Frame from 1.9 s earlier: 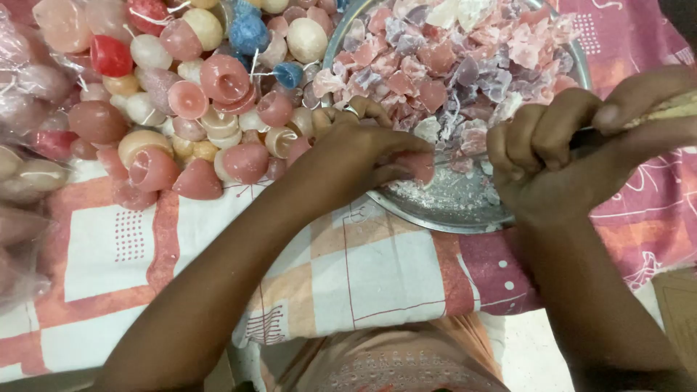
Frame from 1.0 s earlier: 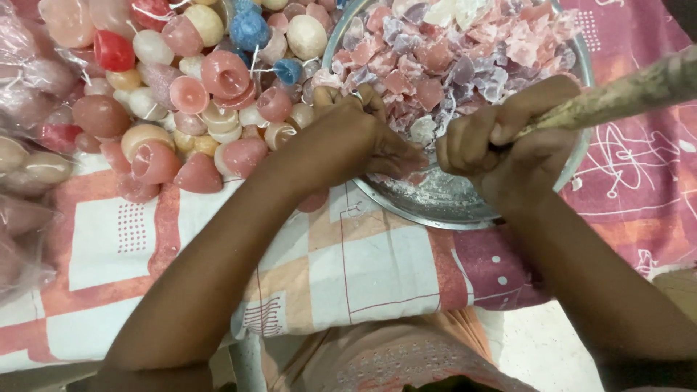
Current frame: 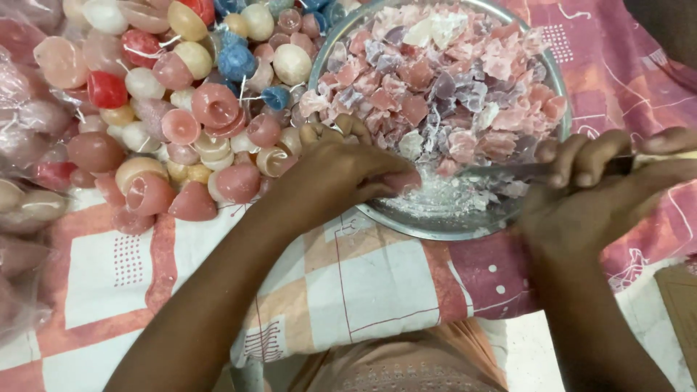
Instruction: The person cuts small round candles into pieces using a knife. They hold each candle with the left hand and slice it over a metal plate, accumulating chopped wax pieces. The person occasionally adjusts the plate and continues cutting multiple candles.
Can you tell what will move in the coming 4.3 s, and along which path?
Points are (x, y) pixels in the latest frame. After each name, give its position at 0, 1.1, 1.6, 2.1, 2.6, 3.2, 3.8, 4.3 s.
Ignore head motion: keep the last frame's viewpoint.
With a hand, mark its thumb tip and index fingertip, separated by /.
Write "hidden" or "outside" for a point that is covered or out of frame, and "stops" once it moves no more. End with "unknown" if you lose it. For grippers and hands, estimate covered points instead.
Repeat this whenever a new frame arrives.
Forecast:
knife with pale yellow handle: (615, 166) (541, 119) (523, 153) (564, 177) (611, 161) (581, 149) (610, 140) (607, 149)
left hand: (396, 195)/(410, 167) (395, 195)/(408, 162) (388, 194)/(405, 166) (395, 195)/(406, 162) (414, 198)/(418, 160) (408, 189)/(410, 167) (404, 202)/(404, 170) (400, 197)/(408, 162)
right hand: (676, 188)/(595, 185) (638, 132)/(521, 133) (586, 164)/(499, 166) (646, 199)/(539, 198) outside/(620, 148) (679, 166)/(561, 167) (690, 137)/(622, 123) (675, 159)/(579, 171)

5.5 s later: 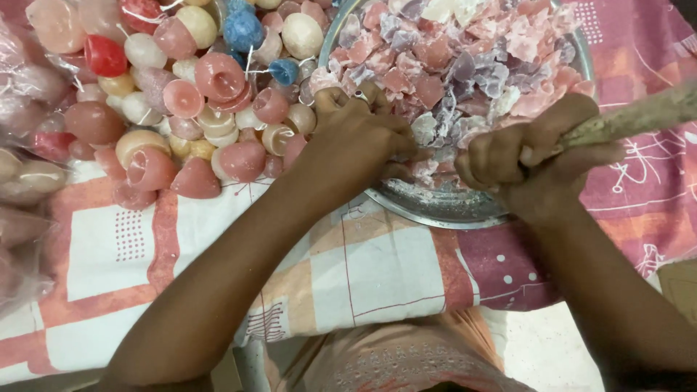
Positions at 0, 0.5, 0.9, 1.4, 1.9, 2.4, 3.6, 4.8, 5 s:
knife with pale yellow handle: (566, 139) (594, 138) (592, 198) (617, 182) (572, 134) (566, 153) (600, 313) (629, 219) (608, 237)
small pink round candle: (420, 171) (426, 165) (420, 168) (421, 166) (414, 164) (432, 159) (439, 155) (440, 165) (440, 165)
left hand: (409, 177)/(423, 156) (413, 179)/(412, 149) (421, 188)/(412, 151) (421, 183)/(421, 154) (412, 184)/(419, 146) (437, 166)/(426, 154) (440, 180)/(429, 142) (430, 161)/(431, 135) (427, 191)/(439, 144)
right hand: (623, 154)/(539, 158) (677, 135)/(587, 141) (677, 231)/(598, 189) outside/(577, 214) (644, 150)/(563, 130) (589, 165)/(527, 150) (573, 311)/(566, 282) (695, 241)/(654, 221) (635, 245)/(601, 222)

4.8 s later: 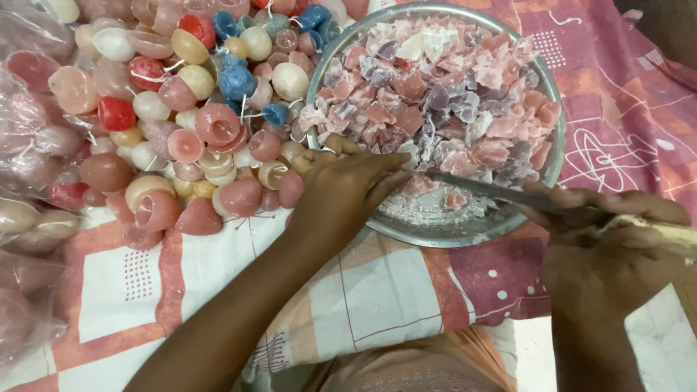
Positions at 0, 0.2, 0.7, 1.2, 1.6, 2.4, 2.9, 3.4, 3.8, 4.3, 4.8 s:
knife with pale yellow handle: (583, 218) (561, 235) (549, 238) (541, 234) (520, 228) (497, 252) (541, 233) (515, 227) (550, 202) stops
small pink round candle: (416, 184) (416, 184) (403, 184) (401, 182) (397, 184) (396, 184) (400, 170) hidden hidden hidden hidden
left hand: (406, 183)/(405, 160) (407, 210)/(413, 167) (405, 202)/(404, 174) (404, 200)/(401, 173) (398, 203)/(398, 174) (395, 206)/(394, 176) (402, 192)/(400, 161) (443, 177)/(474, 124) (434, 163)/(460, 139) (414, 162)/(443, 133) (406, 160)/(433, 132)
right hand: (645, 232)/(610, 218) (589, 240)/(560, 223) (559, 236)/(539, 222) (568, 230)/(549, 216) (531, 219)/(514, 212) (487, 247)/(472, 239) (493, 244)/(491, 220) (489, 217)/(488, 189) (590, 52)/(595, 23) (584, 52)/(592, 56) (590, 48)/(598, 58)

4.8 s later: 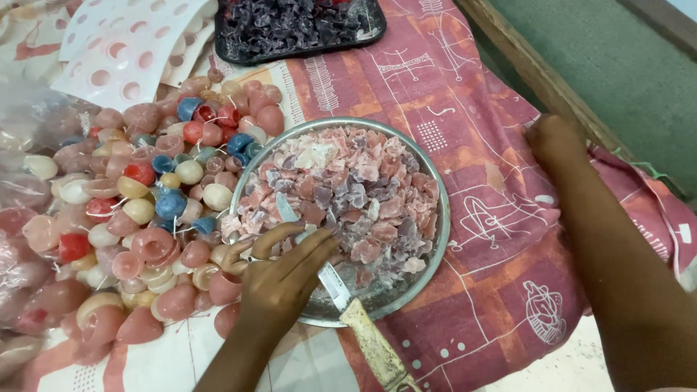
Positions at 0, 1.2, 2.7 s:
left hand: (322, 264)/(333, 240) (317, 257)/(329, 238) (303, 251)/(314, 232)
right hand: (520, 132)/(534, 138) (507, 127)/(528, 122) (511, 121)/(523, 125)

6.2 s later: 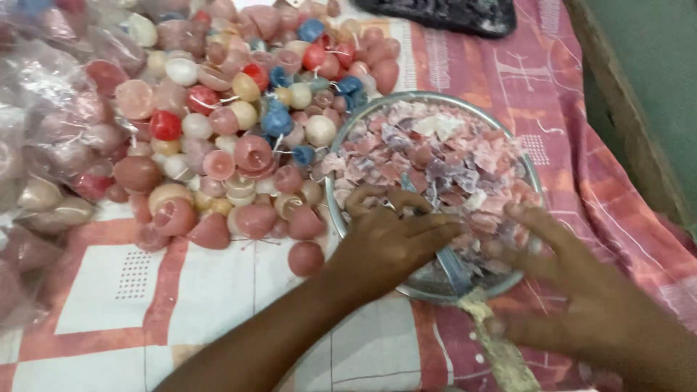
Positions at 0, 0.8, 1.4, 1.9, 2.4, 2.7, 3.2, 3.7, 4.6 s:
knife with pale yellow handle: (466, 292) (566, 127) (597, 111) (541, 171) (519, 195) (520, 189) (526, 174) (582, 140) (580, 218)
small dusty-rose dome candle: (306, 259) (306, 259) (306, 259) (306, 259) (306, 259) (306, 259) (321, 240) (417, 209) (417, 182)
left hand: (437, 245)/(461, 233) (356, 151)/(350, 127) (416, 90)/(411, 73) (373, 196)/(364, 152) (303, 225)/(307, 204) (315, 264)/(301, 233) (332, 261)/(311, 231) (419, 231)/(424, 196) (418, 206)/(410, 168)
right hand: (616, 377)/(589, 336) (631, 117)/(610, 116) (649, 126)/(634, 109) (568, 152)/(559, 154) (590, 186)/(561, 169) (564, 174)/(537, 163) (554, 140)/(530, 168) (651, 111)/(594, 140) (589, 217)/(587, 216)

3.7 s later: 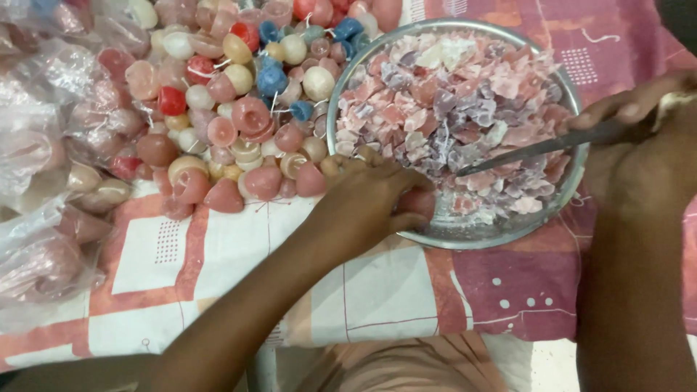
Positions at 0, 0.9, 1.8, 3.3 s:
knife with pale yellow handle: (610, 131) (598, 217) (609, 171) (617, 275)
small dusty-rose dome candle: (417, 204) (417, 177) (426, 164) (422, 209)
left hand: (419, 226)/(426, 188) (418, 200)/(411, 158) (422, 178)/(426, 144) (426, 225)/(435, 193)
right hand: outside/(624, 131) (609, 216)/(606, 215) (628, 166)/(621, 174) (683, 249)/(659, 249)

